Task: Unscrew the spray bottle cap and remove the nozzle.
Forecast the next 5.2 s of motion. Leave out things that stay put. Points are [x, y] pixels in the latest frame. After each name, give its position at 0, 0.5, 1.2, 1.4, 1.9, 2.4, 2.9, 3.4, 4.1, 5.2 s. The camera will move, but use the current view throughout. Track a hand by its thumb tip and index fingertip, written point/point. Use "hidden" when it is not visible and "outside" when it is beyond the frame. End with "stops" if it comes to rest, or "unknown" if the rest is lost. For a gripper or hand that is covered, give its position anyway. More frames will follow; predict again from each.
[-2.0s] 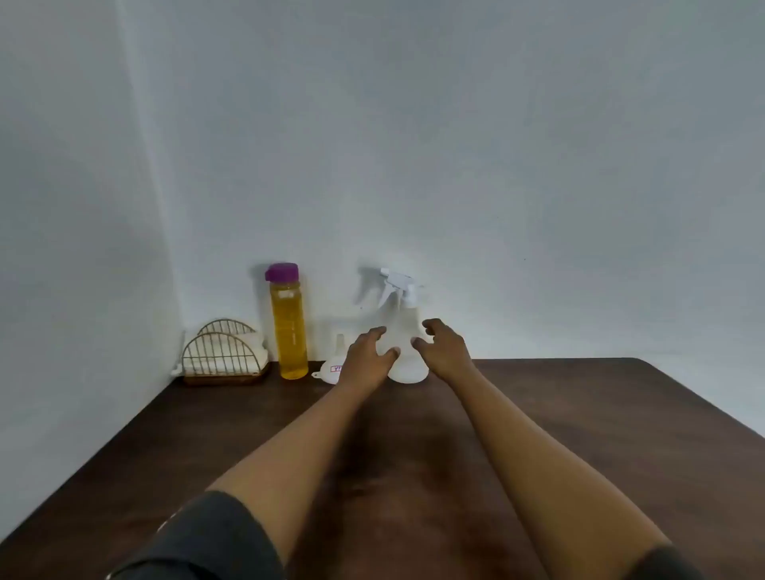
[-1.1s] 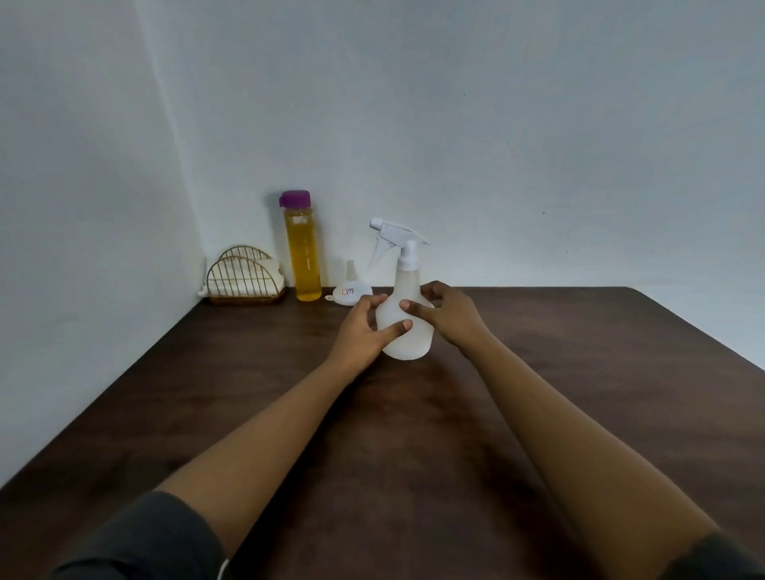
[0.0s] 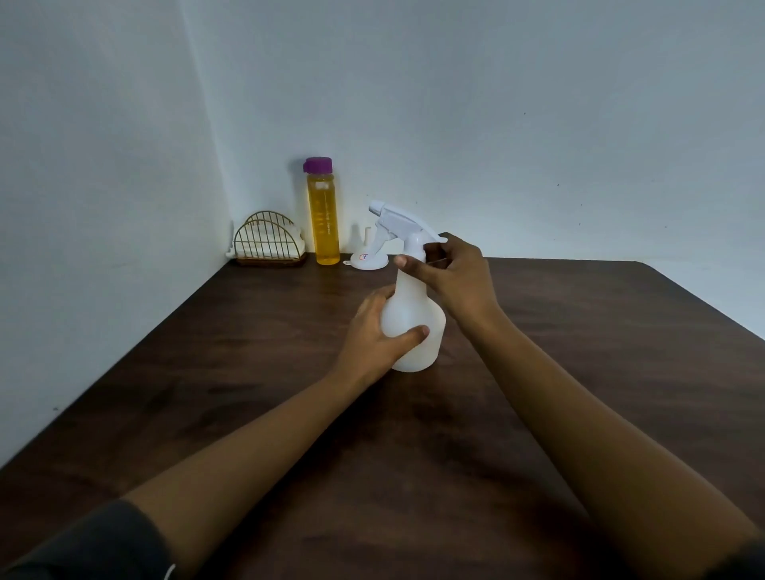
white spray nozzle with tube: [405, 227] [405, 227] [406, 230] [403, 229] [404, 228] [405, 228] [404, 226] [405, 227] [402, 227] outside
right hand: [393, 256]/[413, 253] [392, 255]/[409, 257] [397, 260]/[422, 248] [406, 262]/[413, 258] [391, 264]/[417, 254] [395, 265]/[426, 251] [398, 269]/[426, 252] [395, 274]/[421, 251] [393, 267]/[418, 253] [394, 71]/[420, 56]

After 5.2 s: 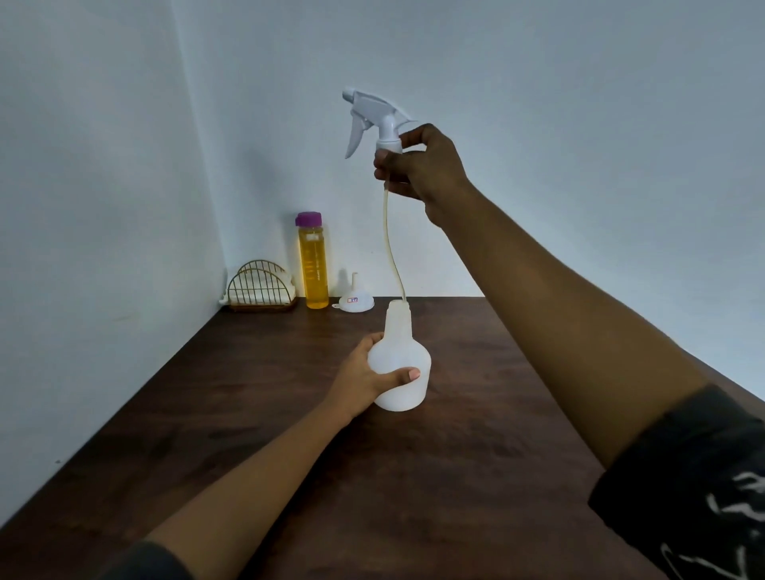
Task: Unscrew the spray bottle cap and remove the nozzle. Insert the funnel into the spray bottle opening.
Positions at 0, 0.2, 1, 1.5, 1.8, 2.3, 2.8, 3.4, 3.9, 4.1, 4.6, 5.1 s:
translucent white spray bottle: [399, 361] [399, 360] [399, 362] [399, 361] [401, 360] [397, 360] [380, 356] [370, 346] [373, 347] [380, 353] [391, 369] [391, 369]
white spray nozzle with tube: [379, 115] [381, 93] [435, 82] [506, 280] [516, 355] [520, 367] stops
white plastic funnel: [355, 300] [355, 300] [355, 300] [355, 300] [355, 300] [355, 300] [355, 300] [355, 300] [365, 270] [375, 265] [401, 247] [393, 263]
left hand: [418, 369]/[389, 334] [418, 368]/[389, 333] [421, 369]/[387, 334] [416, 367]/[383, 334] [416, 365]/[383, 332] [412, 365]/[379, 333] [399, 360]/[365, 329] [390, 357]/[354, 324] [394, 354]/[356, 325] [400, 360]/[364, 328] [371, 316]/[356, 302] [376, 245]/[366, 240]
right hand: [378, 157]/[399, 145] [377, 135]/[399, 125] [439, 119]/[449, 116] [517, 295]/[515, 306] [527, 363]/[532, 375] [536, 372]/[543, 376] [429, 304]/[437, 295] [354, 288]/[349, 269] [377, 271]/[389, 266] [393, 268]/[399, 267] [407, 271]/[416, 263] [392, 290]/[401, 265]

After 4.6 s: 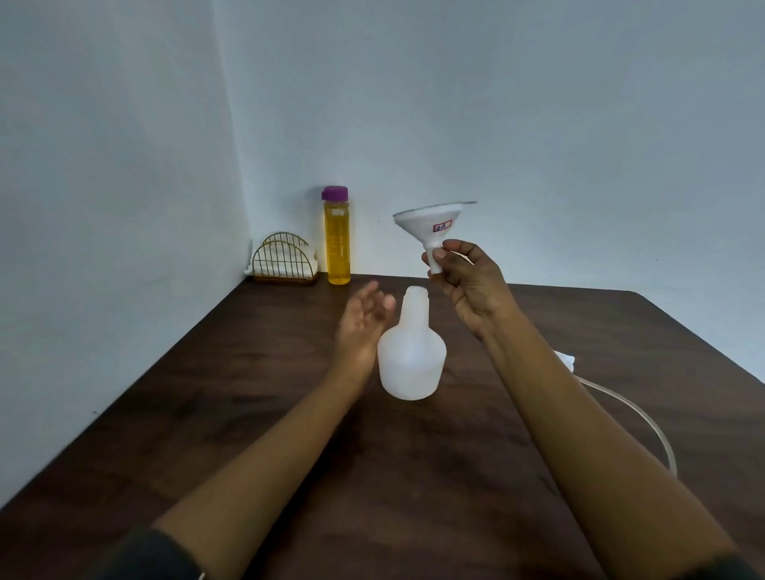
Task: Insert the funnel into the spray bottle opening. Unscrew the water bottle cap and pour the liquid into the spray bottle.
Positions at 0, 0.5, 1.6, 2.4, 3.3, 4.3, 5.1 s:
white plastic funnel: [432, 227] [422, 244] [409, 265] [411, 265] [404, 268] stops
clear water bottle with yellow liquid: [337, 243] [337, 243] [337, 243] [337, 243] [337, 243] [335, 239] [303, 301]
purple bottle cap: [335, 194] [335, 194] [335, 194] [335, 194] [335, 194] [330, 195] [295, 233]
left hand: [395, 297]/[380, 282] [406, 224]/[395, 218] [414, 362]/[410, 323] [414, 364]/[407, 324] [408, 361]/[403, 319] [283, 339]/[269, 319] [275, 347]/[263, 330]
right hand: [435, 253]/[445, 245] [418, 272]/[429, 247] [413, 273]/[433, 280] [399, 285]/[403, 239] [433, 203]/[446, 186] [319, 246]/[351, 237] [281, 312]/[309, 296]

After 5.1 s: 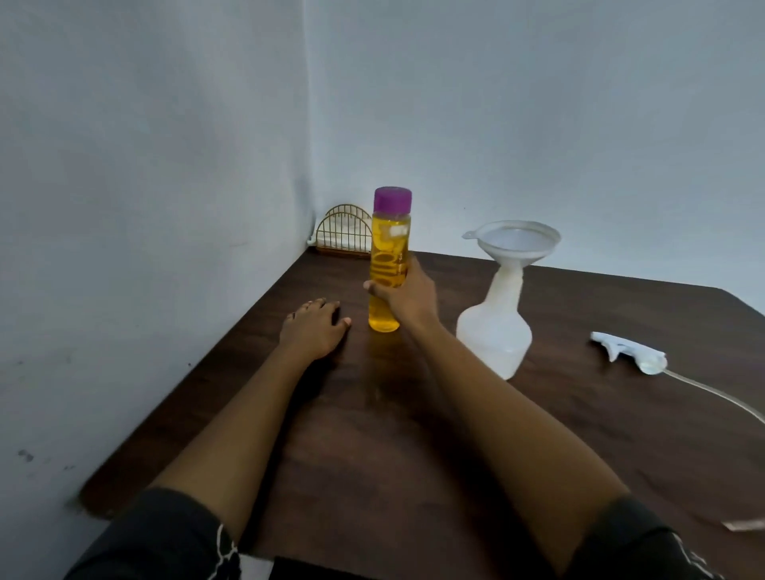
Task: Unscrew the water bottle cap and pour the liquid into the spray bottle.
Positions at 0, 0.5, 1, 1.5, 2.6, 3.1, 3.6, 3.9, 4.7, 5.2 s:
clear water bottle with yellow liquid: [387, 271] [451, 355] [514, 373] stops
purple bottle cap: [392, 201] [467, 259] [542, 274] [542, 274] [583, 280] [562, 277] [566, 279] [572, 278] [583, 277] [576, 274]
left hand: [349, 317]/[335, 299] [374, 369]/[357, 342] [570, 333]/[536, 285] [573, 335]/[559, 301] [595, 337]/[560, 307] [579, 356]/[559, 329] [581, 360]/[560, 330] stops
right hand: [362, 282]/[388, 268] [423, 381]/[447, 339] [473, 395]/[517, 345] [564, 270]/[551, 224] [562, 284]/[519, 230] [532, 278]/[523, 252] [521, 242]/[581, 253] [556, 265]/[511, 254] [583, 281]/[523, 221] [570, 295]/[509, 246]

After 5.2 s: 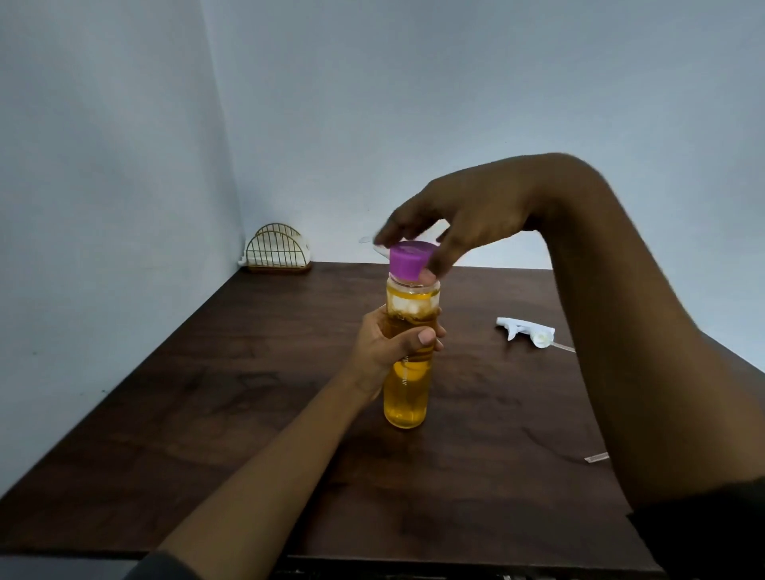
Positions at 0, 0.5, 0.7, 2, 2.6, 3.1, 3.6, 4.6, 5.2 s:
white plastic funnel: [380, 249] [380, 249] [380, 249] [380, 249] [380, 249] [380, 249] [405, 236] [412, 238] [413, 236]
clear water bottle with yellow liquid: [409, 354] [409, 355] [410, 355] [415, 343] [414, 343] [414, 344] [424, 337] [487, 276] [490, 272]
purple bottle cap: [414, 261] [414, 260] [413, 259] [568, 329] [543, 377] stops
left hand: [440, 333]/[439, 314] [440, 332]/[438, 314] [440, 332]/[437, 315] [449, 332]/[439, 318] [444, 329]/[430, 303] [342, 261]/[347, 248] [369, 231]/[373, 248] [375, 230]/[383, 230] [375, 232]/[377, 235]
right hand: [420, 280]/[377, 244] [392, 274]/[399, 252] [396, 275]/[375, 222] [553, 336]/[557, 314] [522, 374]/[523, 315] [386, 346]/[412, 283] [395, 329]/[423, 292] [458, 264]/[485, 229] [459, 268]/[481, 229]

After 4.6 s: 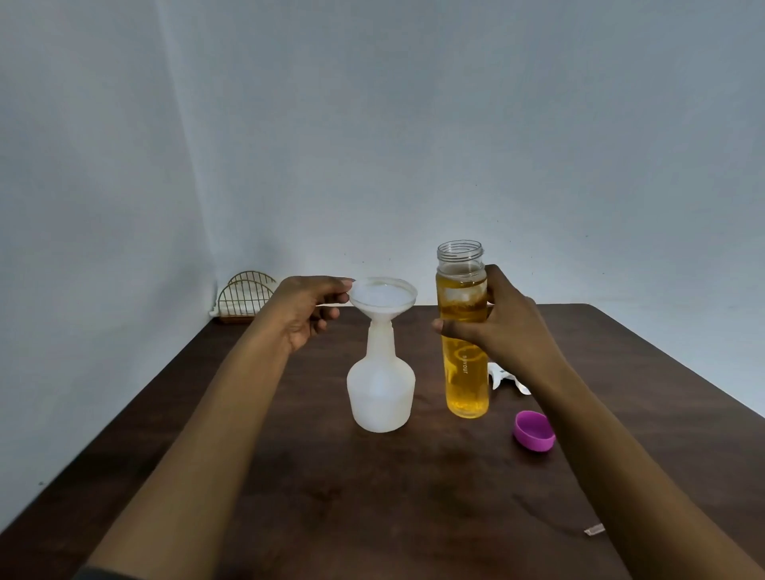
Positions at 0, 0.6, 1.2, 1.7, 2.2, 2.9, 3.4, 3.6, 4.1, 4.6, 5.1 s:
clear water bottle with yellow liquid: [464, 332] [468, 325] [475, 320] [477, 313] [475, 310] [478, 307] stops
right hand: [433, 321]/[458, 282] [435, 322]/[455, 281] [445, 325]/[454, 271] [447, 325]/[448, 268] [449, 322]/[445, 264] [450, 320]/[444, 261] stops

